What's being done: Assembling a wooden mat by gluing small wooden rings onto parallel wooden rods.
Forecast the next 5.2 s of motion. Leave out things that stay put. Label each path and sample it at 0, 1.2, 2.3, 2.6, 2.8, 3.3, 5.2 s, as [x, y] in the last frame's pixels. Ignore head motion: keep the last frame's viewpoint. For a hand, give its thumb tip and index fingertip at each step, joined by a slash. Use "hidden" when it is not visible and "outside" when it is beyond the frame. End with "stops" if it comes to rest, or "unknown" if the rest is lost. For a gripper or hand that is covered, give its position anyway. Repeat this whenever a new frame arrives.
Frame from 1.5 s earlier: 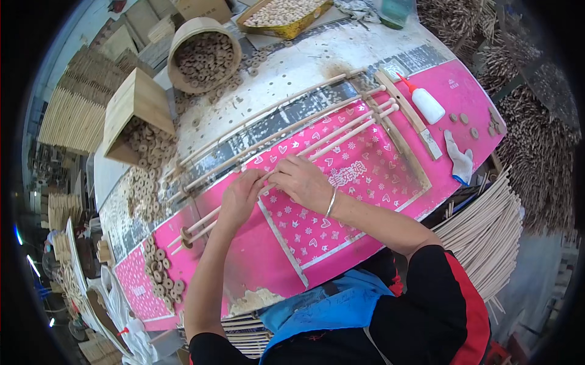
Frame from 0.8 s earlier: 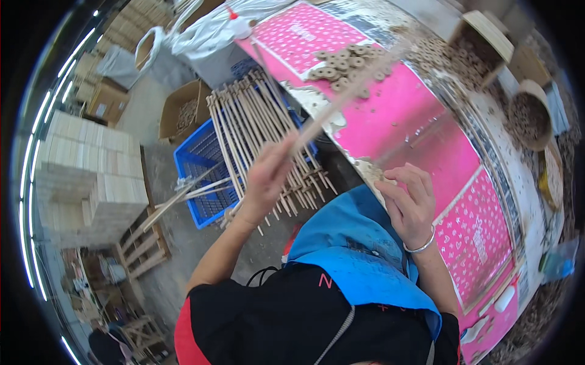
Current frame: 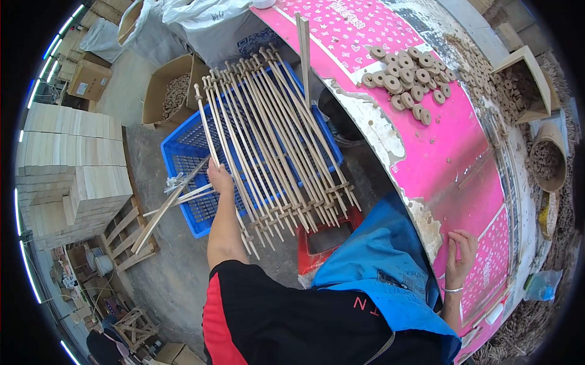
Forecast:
pair of wooden rods with rings: [482, 184] [482, 184] [476, 197] [470, 166] [283, 128] [214, 182] hidden
white glove with blue cuff: [468, 339] [468, 339] [468, 339] [468, 339] [468, 339] hidden [490, 288]
left hand: [221, 165]/[211, 157] [495, 212]/[513, 207] [499, 204]/[499, 197] [489, 191]/[490, 185] [332, 152]/[339, 139] [213, 183]/[217, 186] [435, 230]/[448, 224]
right hand: [453, 239]/[453, 235] [514, 227]/[522, 223] [510, 233]/[512, 230] [535, 243]/[540, 238] [528, 231]/[532, 223] [461, 198]/[460, 192] [476, 297]/[481, 294]

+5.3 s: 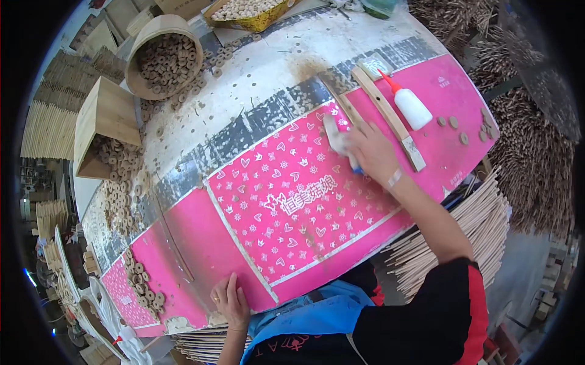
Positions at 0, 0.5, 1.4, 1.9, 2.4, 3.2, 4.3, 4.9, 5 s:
white glove with blue cuff: [341, 143] [331, 111] [160, 228] [269, 250] [439, 156] stops
heap of large wooden rings: [123, 164] [123, 164] [123, 164] [123, 164] [124, 167] [130, 174] [133, 191] [139, 191] [138, 200]
left hand: [239, 289]/[232, 275] [242, 286]/[235, 271] [188, 305]/[179, 300] [181, 296]/[166, 289] [140, 171]/[119, 158] [133, 175]/[127, 168] [138, 186]/[134, 181] [148, 175]/[142, 169] [145, 188]/[140, 183]
right hand: [356, 153]/[353, 144] [344, 122]/[343, 110] [165, 226]/[159, 221] [281, 254]/[280, 239] [440, 159]/[443, 145] [391, 174]/[387, 166] [368, 174]/[364, 169] [180, 159]/[160, 148] [174, 160]/[154, 151]

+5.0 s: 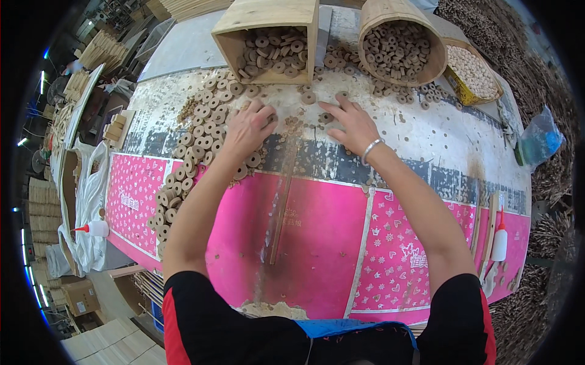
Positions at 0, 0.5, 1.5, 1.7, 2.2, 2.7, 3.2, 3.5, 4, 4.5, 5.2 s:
heap of large wooden rings: [251, 126] [219, 174] [210, 190] [193, 210] [226, 240] stops
bundle of ball-tipped wooden rods: hidden hidden hidden hidden hidden [432, 350] [423, 354] [427, 353] [430, 349] [430, 351] outside
left hand: [274, 123]/[271, 114] [228, 168]/[225, 154] [242, 183]/[234, 170] [211, 191]/[200, 177] [265, 206]/[271, 190] [217, 174]/[209, 150] [340, 252]/[347, 228] [349, 253]/[357, 232] [350, 254]/[354, 230] [351, 256]/[356, 235] [384, 263]/[397, 239]
right hand: [333, 131]/[323, 105] [309, 122]/[300, 112] [271, 145]/[269, 136] [309, 128]/[308, 118] [470, 246]/[470, 234] [426, 342]/[425, 344] [418, 347]/[418, 364] [425, 339]/[423, 359] [425, 339]/[425, 358] [421, 348]/[423, 354] outside

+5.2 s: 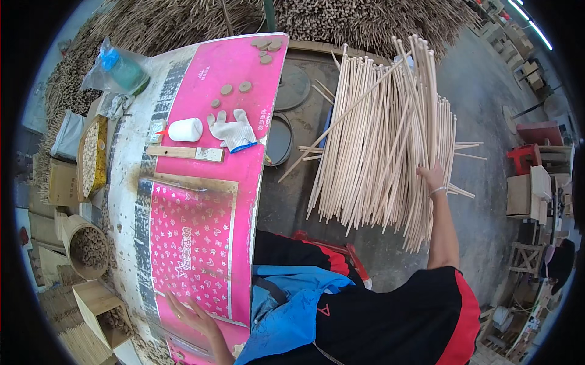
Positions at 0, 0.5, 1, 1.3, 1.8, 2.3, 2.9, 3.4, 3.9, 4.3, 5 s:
bundle of ball-tipped wooden rods: [423, 141] [452, 148] [423, 120] [365, 141] [303, 160] [87, 284] [163, 316] [192, 315] [196, 324] [193, 319] [193, 316]
small bunch of ball-tipped wooden rods: hidden hidden hidden hidden hidden hidden hidden hidden [177, 304] [155, 288] [151, 162]
left hand: [186, 297]/[168, 289] [333, 164]/[314, 109] [398, 142]/[371, 117] [383, 154]/[370, 145] [306, 136]/[306, 113] unknown
right hand: [420, 169]/[426, 155] [436, 205]/[442, 189] [396, 194]/[398, 182] [356, 197]/[368, 162] [317, 202]/[312, 134] [104, 271]/[72, 232] [217, 336]/[196, 333] [210, 280]/[196, 278] [193, 277]/[190, 266] [183, 258]/[178, 247] [224, 202]/[220, 180]

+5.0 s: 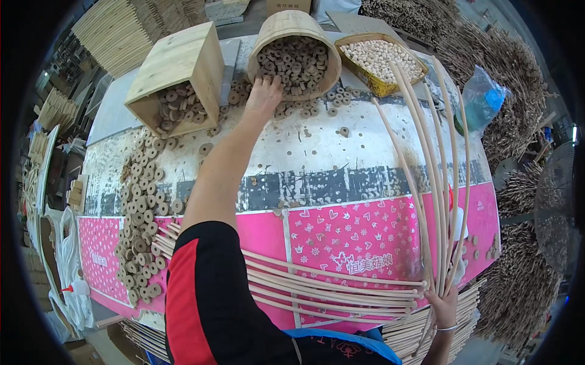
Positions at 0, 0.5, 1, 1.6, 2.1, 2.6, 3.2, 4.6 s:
small bunch of ball-tipped wooden rods: [434, 192] [416, 180] [418, 209] [405, 232] [407, 212] [379, 192] [356, 189] [334, 190]
handful of small wooden rings: hidden hidden [279, 76] [286, 89] [272, 96] [266, 128] [255, 148] [208, 180]
wooden rod with one ring: hidden hidden hidden hidden hidden [355, 218] [338, 219] [274, 244]
left hand: [273, 95]/[273, 89] [262, 110]/[271, 103] [297, 101]/[300, 74] [304, 103]/[300, 89] [266, 81]/[272, 85] [262, 111]/[266, 112] [258, 129]/[267, 131] [218, 177]/[218, 170]
right hand: [426, 293]/[434, 278] [419, 283]/[427, 269] [427, 297]/[430, 285] [411, 311]/[413, 300] [410, 313]/[415, 296] [396, 306]/[400, 288] [391, 303]/[395, 285] [399, 276]/[402, 263]

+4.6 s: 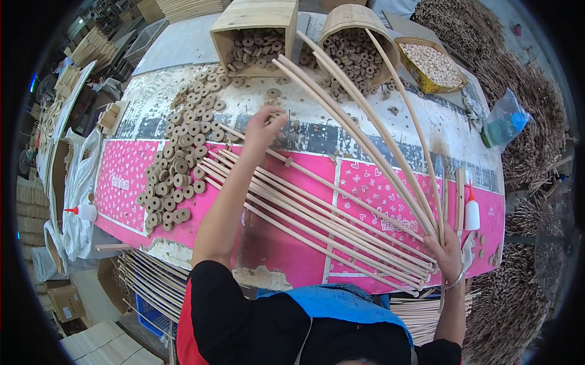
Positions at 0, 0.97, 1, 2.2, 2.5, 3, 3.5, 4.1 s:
small bunch of ball-tipped wooden rods: [384, 151] [379, 168] [379, 168] [371, 153] [366, 134] [377, 127] [365, 157] [357, 164]
handful of small wooden rings: [272, 119] [275, 107] [275, 107] [290, 129] [283, 135] [243, 127] [248, 120] [255, 123]
wooden rod with one ring: hidden [369, 172] [369, 172] [363, 171] [361, 181] stops
left hand: [285, 117]/[282, 113] [278, 91]/[283, 88] [278, 91]/[283, 88] [300, 113]/[303, 116] [291, 120]/[294, 123] [250, 111]/[255, 118] [239, 99]/[259, 102] [250, 98]/[270, 103]
right hand: [426, 237]/[429, 227] [418, 252]/[423, 242] [418, 252]/[423, 242] [406, 224]/[417, 216] [394, 201]/[404, 194] [423, 198]/[426, 189] [412, 231]/[412, 223] [407, 236]/[405, 229]

